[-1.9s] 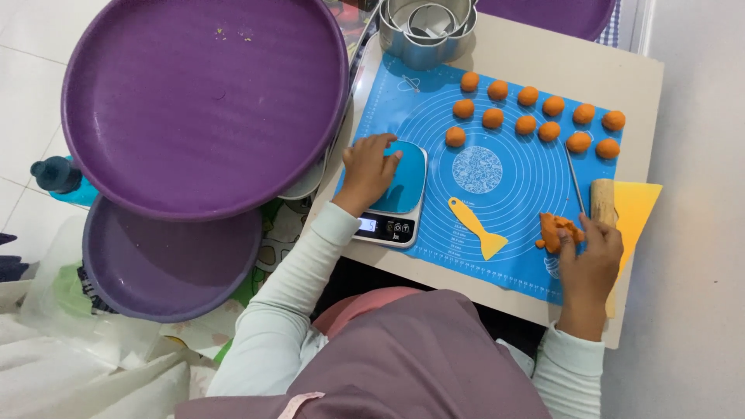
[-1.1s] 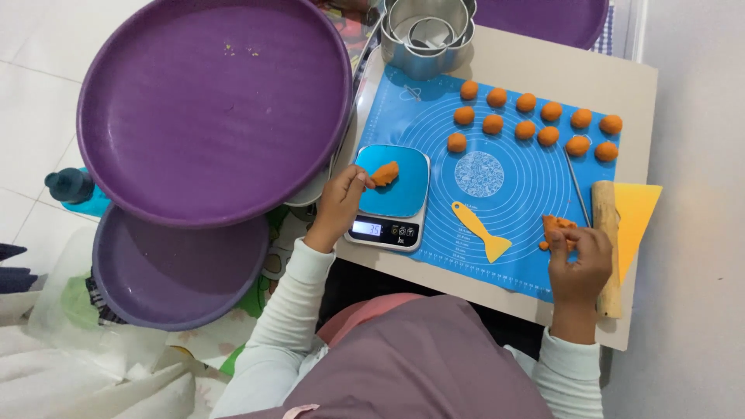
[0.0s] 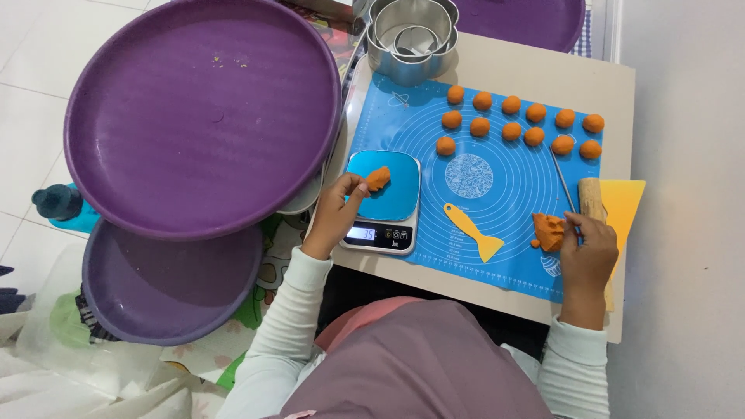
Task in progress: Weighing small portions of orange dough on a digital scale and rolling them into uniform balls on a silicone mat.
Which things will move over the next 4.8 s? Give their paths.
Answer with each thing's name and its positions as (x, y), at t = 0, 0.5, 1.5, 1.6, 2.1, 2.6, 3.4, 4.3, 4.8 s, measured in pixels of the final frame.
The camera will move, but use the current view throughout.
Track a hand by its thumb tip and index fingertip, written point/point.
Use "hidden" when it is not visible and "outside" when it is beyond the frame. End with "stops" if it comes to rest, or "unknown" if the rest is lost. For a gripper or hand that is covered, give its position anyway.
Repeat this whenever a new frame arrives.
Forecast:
orange dough portion: (378, 178) (378, 178) (378, 178) (378, 178) (378, 178) (378, 178) (382, 175) (418, 212) (433, 230)
left hand: (364, 184)/(368, 193) (361, 184)/(366, 187) (363, 185)/(368, 187) (362, 185)/(366, 187) (361, 184)/(366, 185) (358, 181)/(363, 186) (390, 184)/(383, 160) (424, 215)/(425, 181) (431, 223)/(443, 219)
right hand: (566, 221)/(569, 212) (577, 222)/(579, 218) (567, 220)/(566, 222) (568, 222)/(567, 222) (573, 225)/(580, 209) (553, 221)/(554, 222) (496, 216)/(508, 229) (423, 210)/(417, 200) (431, 224)/(435, 220)

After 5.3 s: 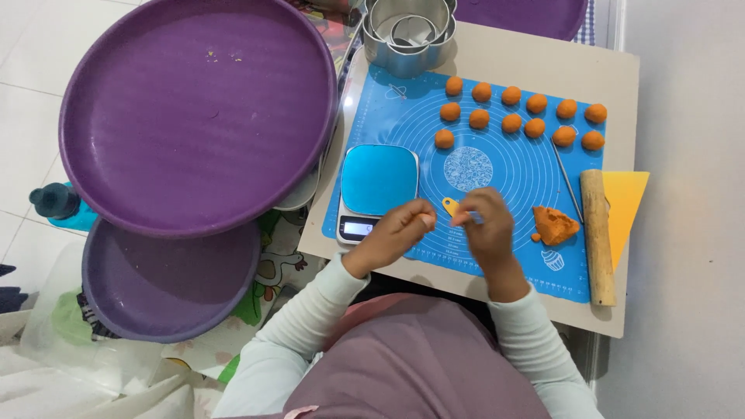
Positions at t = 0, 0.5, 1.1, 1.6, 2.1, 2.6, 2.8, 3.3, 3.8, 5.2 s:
orange dough portion: hidden hidden (368, 169) (368, 169) (374, 169) (376, 168) (428, 203) (442, 242) (358, 194) (288, 178)
orange dough ball: (443, 139) (443, 139) (443, 139) (443, 139) (443, 139) (443, 139) (443, 139) (443, 139) (443, 139) (384, 180)
left hand: (431, 215)/(438, 224) (372, 175)/(382, 174) (355, 166)/(354, 150) (358, 173)/(356, 160) (378, 183)/(378, 161) (379, 178)/(380, 161) (427, 210)/(433, 192) (452, 243)/(464, 240) (356, 195)/(370, 185) (297, 184)/(297, 173)
right hand: (450, 220)/(456, 215) (555, 215)/(562, 215) (565, 221)/(564, 212) (555, 215)/(562, 211) (556, 222)/(567, 209) (548, 219)/(560, 207) (481, 226)/(488, 209) (441, 245)/(449, 239) (543, 202)/(542, 211) (381, 188)/(378, 159)

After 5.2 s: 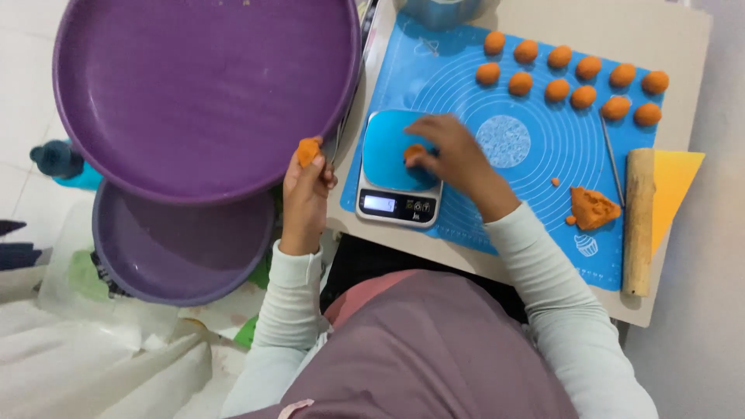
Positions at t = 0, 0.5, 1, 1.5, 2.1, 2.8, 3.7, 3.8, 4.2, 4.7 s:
orange dough portion: (309, 151) (318, 152) (322, 154) (313, 152) (306, 154) (304, 155) (349, 158) (354, 160) (364, 159) (401, 153)
orange dough ball: (414, 156) (412, 157) (409, 156) (423, 169) (443, 186) (404, 154) (409, 147) (430, 133) (479, 106) (476, 108)
left hand: (319, 158)/(318, 145) (322, 154)/(330, 138) (325, 156)/(335, 144) (314, 154)/(323, 142) (310, 154)/(318, 141) (306, 152)/(314, 138) (357, 167)/(352, 138) (365, 169)/(357, 140) (379, 167)/(363, 140) (415, 165)/(392, 127)
right hand: (408, 163)/(407, 130) (470, 126)/(473, 110) (404, 166)/(401, 143) (435, 237)/(427, 213) (425, 190)/(424, 175) (474, 135)/(490, 109) (404, 152)/(401, 131) (423, 136)/(425, 115) (472, 113)/(474, 88) (503, 125)/(521, 95)

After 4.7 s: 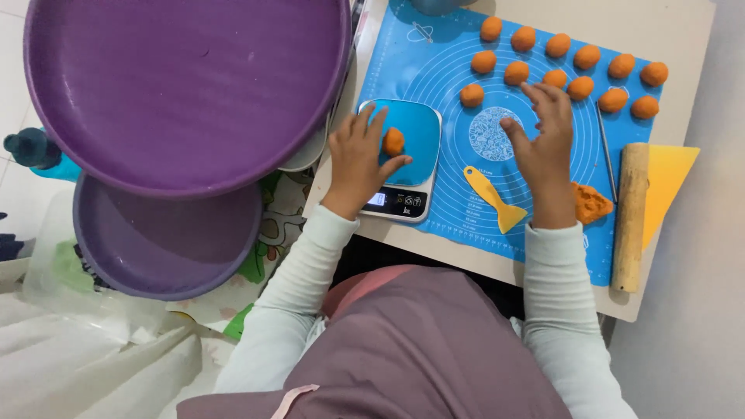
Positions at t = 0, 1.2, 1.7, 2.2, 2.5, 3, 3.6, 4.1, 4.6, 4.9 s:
orange dough portion: (393, 142) (393, 142) (393, 142) (393, 142) (393, 142) (393, 142) (411, 148) (428, 154) (476, 206) (483, 210)
small orange dough bit: hidden hidden hidden (426, 153) (413, 150) (413, 150) (412, 146) hidden hidden hidden
left hand: (409, 155)/(386, 116) (374, 137)/(357, 104) (362, 139)/(349, 107) (343, 143)/(331, 113) (334, 145)/(324, 116) (357, 149)/(350, 116) (420, 143)/(394, 133) (431, 163)/(438, 133) (459, 217)/(484, 197) (472, 220)/(488, 189)
right hand: (501, 115)/(521, 84) (554, 191)/(555, 178) (559, 215)/(565, 217) (427, 152)/(425, 149) (443, 136)/(439, 137) (567, 162)/(564, 161) (568, 195)/(566, 192) (507, 209)/(505, 197) (469, 200)/(467, 179) (496, 210)/(469, 186)

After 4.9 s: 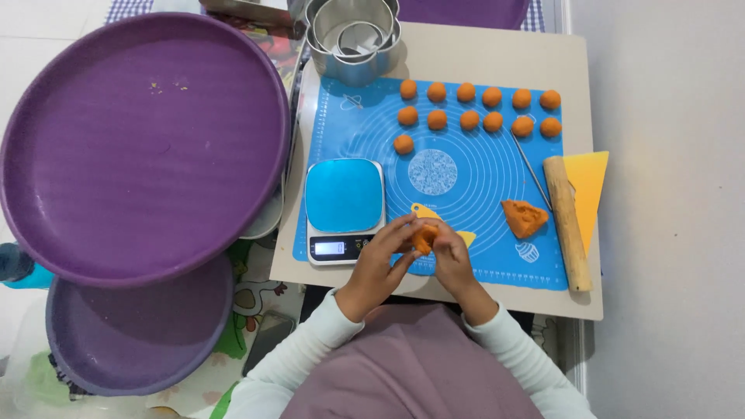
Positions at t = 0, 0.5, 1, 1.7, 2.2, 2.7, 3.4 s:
orange dough portion: (424, 239) (421, 242) (406, 239) (405, 250) (405, 258) (395, 256) (402, 239)
left hand: (416, 249)/(422, 219) (417, 240)/(409, 202) (401, 232)/(415, 214) (404, 241)/(424, 244) (406, 256)/(418, 233) (386, 246)/(405, 225) (367, 233)/(410, 223)
right hand: (437, 237)/(414, 220) (416, 246)/(408, 227) (406, 254)/(405, 227) (410, 250)/(391, 233) (406, 271)/(397, 236) (392, 280)/(381, 231) (402, 258)/(386, 222)

